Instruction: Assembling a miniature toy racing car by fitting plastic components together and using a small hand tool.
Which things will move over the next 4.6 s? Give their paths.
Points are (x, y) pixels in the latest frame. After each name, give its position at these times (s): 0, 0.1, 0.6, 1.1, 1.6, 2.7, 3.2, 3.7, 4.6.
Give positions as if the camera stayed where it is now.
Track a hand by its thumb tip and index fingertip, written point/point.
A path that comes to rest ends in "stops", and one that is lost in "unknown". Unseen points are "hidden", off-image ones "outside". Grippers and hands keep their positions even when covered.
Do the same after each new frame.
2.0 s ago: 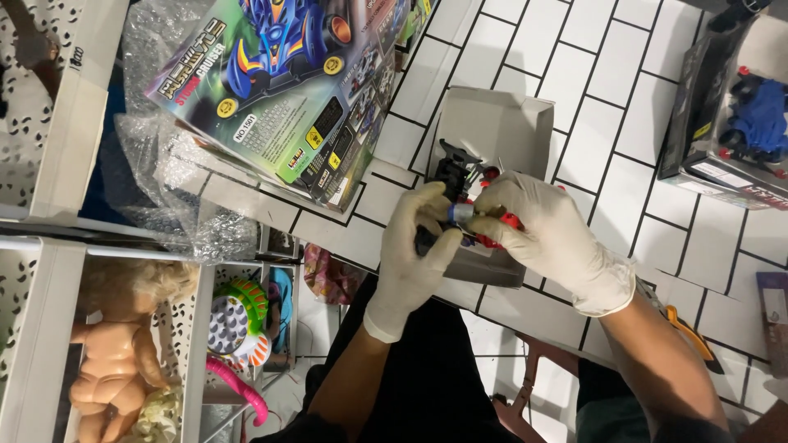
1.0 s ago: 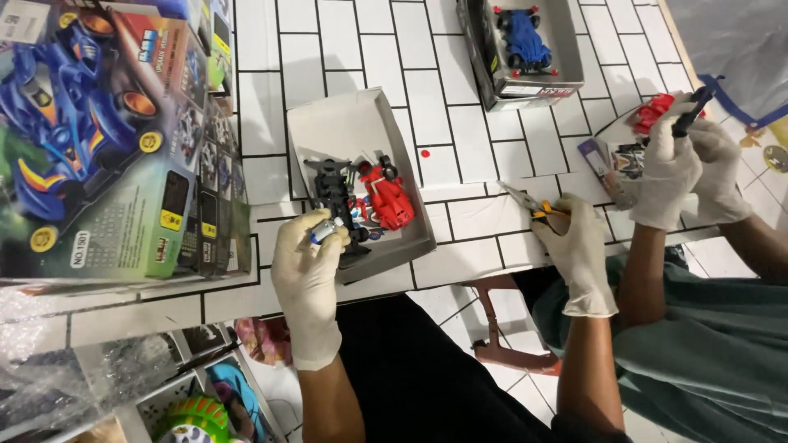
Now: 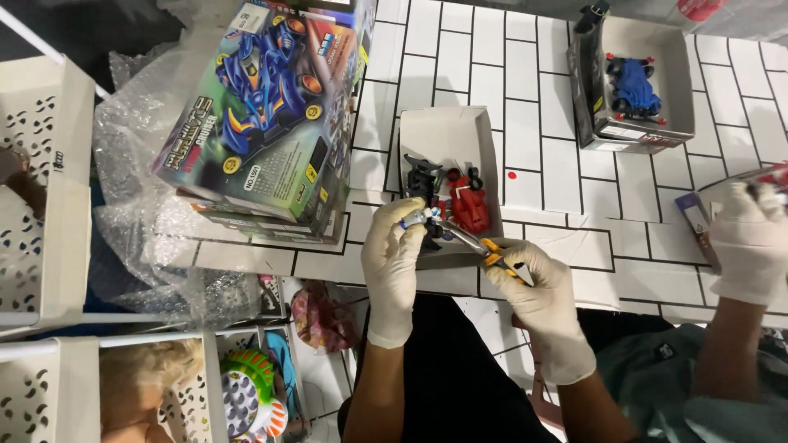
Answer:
small silver and blue motor: (416, 218) (419, 219) (432, 225) (425, 236) hidden (471, 239) (457, 243) stops
yellow-handled needle-nose pliers: (488, 251) (485, 250) (487, 249) (481, 255) (484, 268) (559, 233) (552, 234) (553, 233) (560, 237)
black toy car chassis: (424, 191) (424, 191) (424, 191) (424, 191) (424, 191) (424, 191) (426, 199) (431, 199) (419, 172)
left hand: (421, 222)/(416, 202) (426, 224)/(420, 206) (445, 235)/(439, 213) (440, 238)/(436, 214) (454, 228)/(459, 232) (489, 246)/(483, 218) (422, 193)/(400, 179) (414, 193)/(413, 194) (429, 206)/(419, 198)
right hand: (482, 269)/(489, 264) (478, 269)/(489, 265) (474, 267)/(493, 264) (472, 269)/(486, 269) (474, 282)/(490, 280) (550, 249)/(567, 243) (544, 249)/(561, 249) (562, 244)/(577, 241) (444, 199)/(444, 187)

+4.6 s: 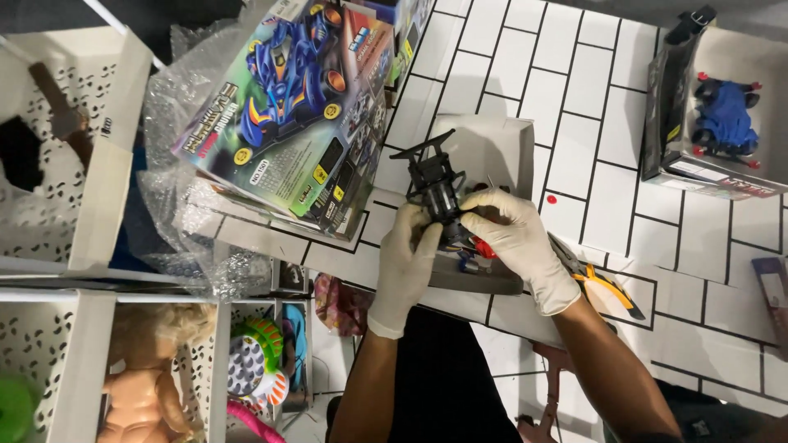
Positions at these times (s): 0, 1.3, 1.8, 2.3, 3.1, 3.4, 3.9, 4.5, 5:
black toy car chassis: (436, 186) (443, 200) (453, 207) (444, 204) stops
thin metal axle: hidden hidden (442, 272) (439, 275) hidden hidden (497, 197) (467, 198) hidden
left hand: (440, 224)/(433, 213) (438, 225)/(437, 227) (447, 229)/(436, 231) (439, 232)/(441, 227) (469, 212)/(466, 207) (479, 215)/(474, 206) (495, 200)/(490, 201) (451, 223)/(453, 194) (468, 262)/(474, 234)
right hand: (460, 217)/(463, 205) (467, 210)/(470, 212) (490, 190)/(493, 189) (482, 202)/(469, 197) (475, 206)/(480, 197) (478, 209)/(488, 205) (498, 196)/(502, 198) (501, 197)/(488, 183) (565, 214)/(566, 205)

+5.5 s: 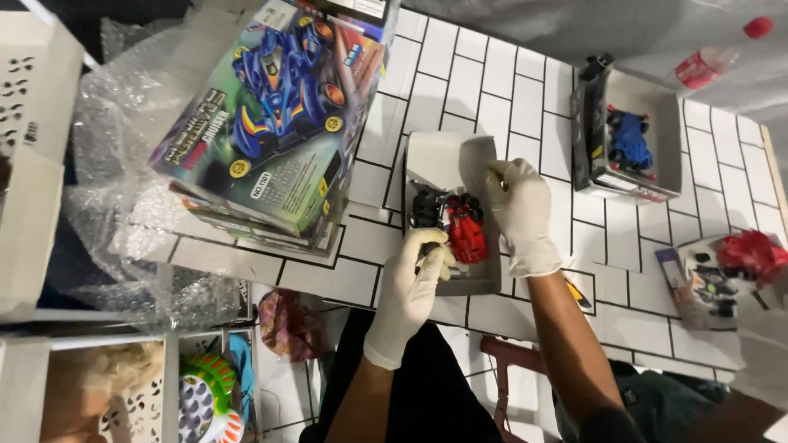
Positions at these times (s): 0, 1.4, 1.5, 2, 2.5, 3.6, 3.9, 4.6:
left hand: (442, 247)/(447, 243) (436, 234)/(433, 229) (436, 236)/(434, 231) (436, 237)/(433, 231) (444, 234)/(441, 230) (423, 230)/(413, 209) (422, 231)/(415, 216) (403, 227)/(397, 223)
right hand: (490, 177)/(489, 170) (439, 226)/(443, 219) (439, 226)/(443, 219) (441, 224)/(444, 218) (445, 223)/(450, 218) (452, 208)/(454, 205) (441, 232)/(451, 225) (435, 230)/(440, 212)

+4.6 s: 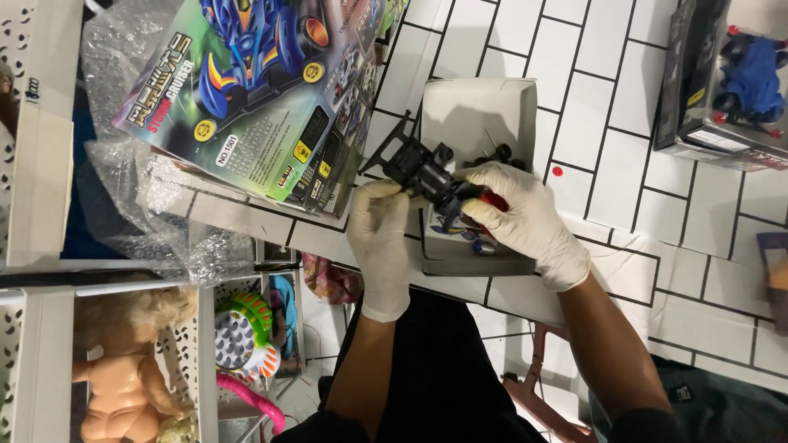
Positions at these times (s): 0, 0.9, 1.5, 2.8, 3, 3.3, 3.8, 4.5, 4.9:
black toy car chassis: (425, 176) (491, 213) (460, 201) (469, 212) (451, 198) (438, 200) (449, 201) (446, 186) (488, 185)
left hand: (408, 198)/(400, 194) (463, 241)/(485, 209) (469, 229)/(449, 186) (484, 249)/(464, 176) (459, 229)/(445, 166) (419, 214)/(424, 174) (437, 224)/(440, 178) (440, 208)/(426, 161) (456, 225)/(452, 184)
right hand: (451, 200)/(460, 179) (496, 174)/(495, 134) (458, 185)/(463, 162) (483, 177)/(470, 174) (499, 170)/(481, 165) (504, 160)/(485, 155) (468, 185)/(470, 172) (498, 156)/(489, 147) (490, 165)/(519, 116)

